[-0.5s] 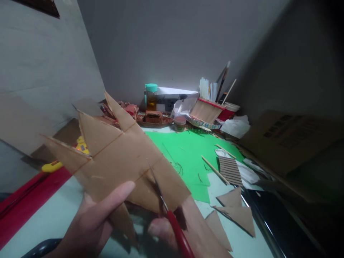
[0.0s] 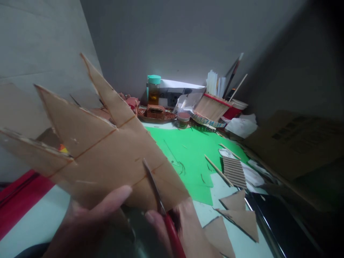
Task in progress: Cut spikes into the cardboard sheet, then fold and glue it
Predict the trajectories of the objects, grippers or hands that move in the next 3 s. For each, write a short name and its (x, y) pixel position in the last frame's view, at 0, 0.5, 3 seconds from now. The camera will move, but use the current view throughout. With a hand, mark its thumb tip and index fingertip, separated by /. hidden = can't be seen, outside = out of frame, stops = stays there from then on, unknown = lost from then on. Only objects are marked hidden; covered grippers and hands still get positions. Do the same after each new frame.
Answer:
spiked brown cardboard sheet: (110, 163) (120, 156) (118, 132)
red-handled scissors: (166, 217) (167, 213) (160, 210)
left hand: (127, 181)/(109, 164) (140, 179)/(132, 154) (125, 145)/(126, 138)
right hand: (141, 214)/(148, 210) (135, 216)/(122, 206) unknown

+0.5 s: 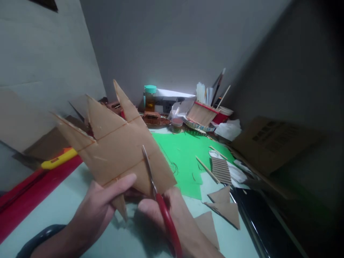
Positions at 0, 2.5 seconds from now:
spiked brown cardboard sheet: (121, 156) (120, 136)
left hand: (138, 174)/(131, 155) (126, 147)/(126, 141)
right hand: (135, 199)/(123, 195) (151, 236)/(140, 216)

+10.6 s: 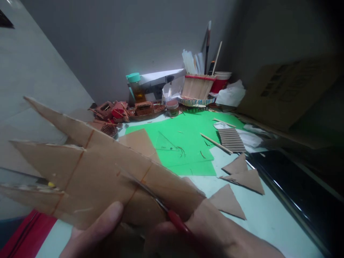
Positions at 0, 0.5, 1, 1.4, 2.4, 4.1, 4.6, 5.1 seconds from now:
spiked brown cardboard sheet: hidden hidden (100, 168) (102, 163) (121, 138) (73, 147) (123, 132) (151, 113)
red-handled scissors: (172, 215) (164, 212) (155, 208) hidden hidden (187, 160) (206, 161) (234, 152)

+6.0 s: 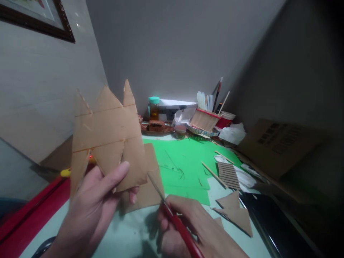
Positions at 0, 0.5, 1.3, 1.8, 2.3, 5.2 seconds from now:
spiked brown cardboard sheet: (107, 135) (118, 138) (126, 137) (122, 135) (130, 137) (128, 149)
red-handled scissors: (171, 214) (169, 215) (168, 210) (162, 203) (167, 208) (170, 219)
left hand: (134, 163)/(131, 158) (145, 173)/(141, 174) (150, 173)/(148, 165) (144, 165)/(143, 160) (155, 175)/(150, 174) (153, 180)/(157, 176)
right hand: (157, 242)/(168, 239) (154, 237)/(159, 232) (153, 220)/(151, 209) (154, 203)/(157, 210) (149, 209)/(152, 209) (152, 214)/(158, 213)

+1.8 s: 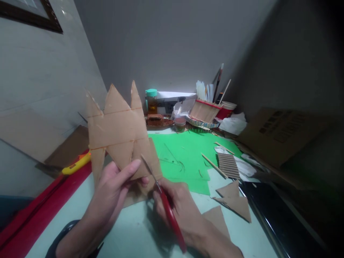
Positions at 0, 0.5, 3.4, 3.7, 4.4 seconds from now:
spiked brown cardboard sheet: (118, 132) (126, 133) (125, 145) (126, 146) (130, 148)
red-handled scissors: (162, 196) (168, 200) (171, 211) (168, 207) (174, 212)
left hand: (143, 161)/(142, 155) (154, 170)/(149, 169) (153, 175)/(156, 171) unknown
right hand: (155, 196)/(158, 203) (150, 202)/(153, 202) (153, 207)/(160, 205) (151, 202)/(163, 210) (146, 227)/(152, 190)

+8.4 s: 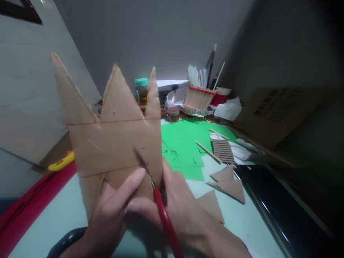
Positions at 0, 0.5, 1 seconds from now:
red-handled scissors: (157, 196) (154, 191) (145, 202)
right hand: (127, 205)/(136, 163) (127, 190)/(133, 166) (113, 231)/(128, 193)

